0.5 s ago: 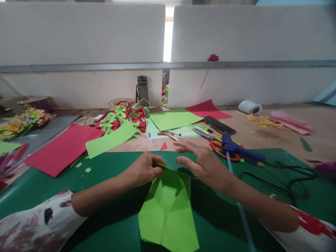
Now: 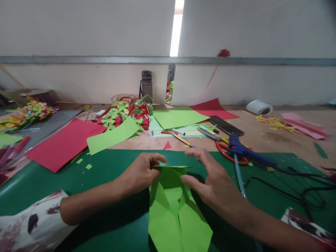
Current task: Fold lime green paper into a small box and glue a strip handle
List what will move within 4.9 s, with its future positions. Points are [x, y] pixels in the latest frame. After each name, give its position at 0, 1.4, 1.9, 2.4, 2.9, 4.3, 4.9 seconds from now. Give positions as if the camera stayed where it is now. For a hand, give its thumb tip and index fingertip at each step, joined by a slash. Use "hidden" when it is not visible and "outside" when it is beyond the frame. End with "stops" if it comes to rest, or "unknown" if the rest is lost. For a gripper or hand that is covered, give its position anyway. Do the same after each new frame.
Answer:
folded lime green paper box: [176, 209] [181, 196] [181, 195] [180, 195] [181, 195] [177, 199] [174, 198]
left hand: [157, 175]/[168, 165] [166, 171]/[176, 162] [167, 200]/[191, 203] [166, 206]/[172, 216] [160, 215]/[177, 221] [162, 218]/[164, 222] [158, 216]/[163, 216]
right hand: [186, 172]/[185, 156] [197, 186]/[195, 192] [199, 185]/[191, 190] [207, 203]/[194, 205] [200, 196]/[199, 205] [210, 204]/[204, 210] [204, 205]/[199, 211]

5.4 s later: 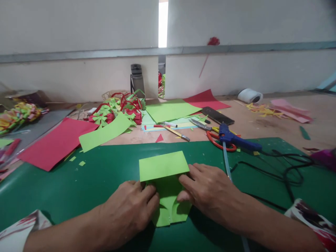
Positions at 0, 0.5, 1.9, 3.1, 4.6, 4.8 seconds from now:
folded lime green paper box: [166, 188] [165, 188] [169, 194] [166, 176] [157, 150] [159, 158]
left hand: [150, 206]/[152, 209] [148, 191]/[154, 198] [152, 203]/[155, 200] [151, 163]/[160, 166] [143, 157]/[146, 144] [138, 165]/[140, 162]
right hand: [176, 190]/[187, 188] [177, 180]/[183, 177] [164, 161]/[165, 159] [174, 153]/[171, 151] [177, 164]/[169, 166] [175, 169]/[171, 173]

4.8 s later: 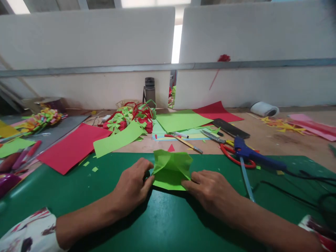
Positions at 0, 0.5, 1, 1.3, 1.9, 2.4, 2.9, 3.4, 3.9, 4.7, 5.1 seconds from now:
folded lime green paper box: [172, 170] [172, 173] [175, 176] [175, 177] [172, 168] [174, 164] [172, 167] [175, 173] [178, 171] [175, 176] [174, 174]
left hand: [151, 176]/[153, 173] [153, 177]/[153, 185] [160, 182]/[160, 186] [155, 182]/[163, 183] [154, 174]/[156, 175] [152, 174]/[159, 177] [159, 179]/[164, 181] [161, 179]/[165, 185] [166, 180]/[166, 181] [172, 181]/[174, 172] [170, 177]/[171, 166]
right hand: [190, 185]/[185, 188] [196, 179]/[190, 181] [192, 181]/[185, 182] [193, 182]/[194, 186] [198, 175]/[190, 180] [191, 181]/[188, 179] [192, 179]/[185, 179] [187, 180]/[184, 186] [190, 176]/[190, 182] [187, 178]/[189, 186] [189, 178]/[192, 145]

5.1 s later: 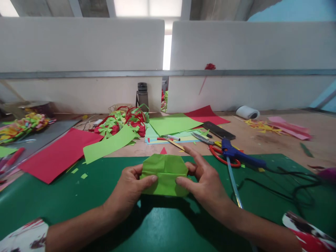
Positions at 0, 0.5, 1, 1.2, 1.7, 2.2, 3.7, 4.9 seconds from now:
folded lime green paper box: [165, 175] [166, 170] [167, 171] [168, 172] [168, 173] [170, 176] [170, 166] [170, 193]
left hand: [160, 178]/[162, 168] [162, 172]/[161, 161] [164, 173]/[165, 169] [164, 174]/[166, 169] [165, 173]/[167, 170] [164, 172]/[167, 176] [165, 179]/[166, 172] [158, 178]/[163, 185]
right hand: [178, 178]/[182, 147] [178, 179]/[172, 177] [176, 175]/[170, 173] [176, 174]/[171, 173] [175, 175]/[171, 171] [176, 174]/[175, 173] [178, 184]/[177, 180] [185, 178]/[182, 186]

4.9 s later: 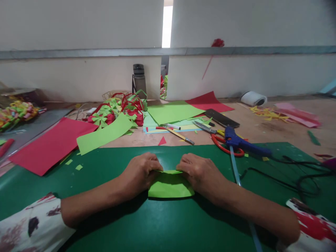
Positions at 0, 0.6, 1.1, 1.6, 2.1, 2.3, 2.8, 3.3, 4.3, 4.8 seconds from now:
folded lime green paper box: [170, 184] [170, 185] [168, 186] [169, 184] [171, 186] [171, 189] [168, 187] [167, 187] [168, 184] [164, 176]
left hand: [158, 169]/[162, 176] [149, 181]/[161, 178] [150, 179]/[166, 173] [139, 176]/[154, 175] [158, 181]/[162, 180] [170, 200]/[171, 178] [161, 199]/[162, 177] [137, 201]/[148, 179] [159, 187]/[161, 176] [156, 165]/[156, 170]
right hand: [185, 169]/[182, 176] [184, 182]/[180, 182] [185, 182]/[167, 172] [193, 178]/[182, 172] [188, 188]/[177, 175] [185, 189]/[174, 178] [193, 184]/[183, 177] [195, 178]/[185, 178] [188, 175]/[179, 174] [176, 164]/[185, 172]

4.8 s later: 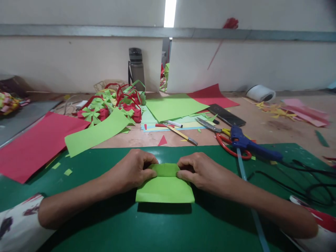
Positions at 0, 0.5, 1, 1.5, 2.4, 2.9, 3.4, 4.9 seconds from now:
folded lime green paper box: [165, 185] [166, 193] [165, 193] [166, 193] [165, 197] [166, 198] stops
left hand: [156, 172]/[155, 177] [156, 176]/[157, 173] [157, 177]/[159, 169] [159, 174]/[158, 176] [160, 176]/[160, 182] [162, 181]/[166, 181] [162, 180]/[168, 182] [163, 183]/[166, 181]
right hand: [179, 171]/[189, 180] [178, 174]/[180, 176] [175, 173]/[181, 176] [173, 173]/[178, 177] [181, 181]/[175, 179] [183, 184]/[180, 184] [185, 170]/[184, 177] [173, 176]/[183, 174]

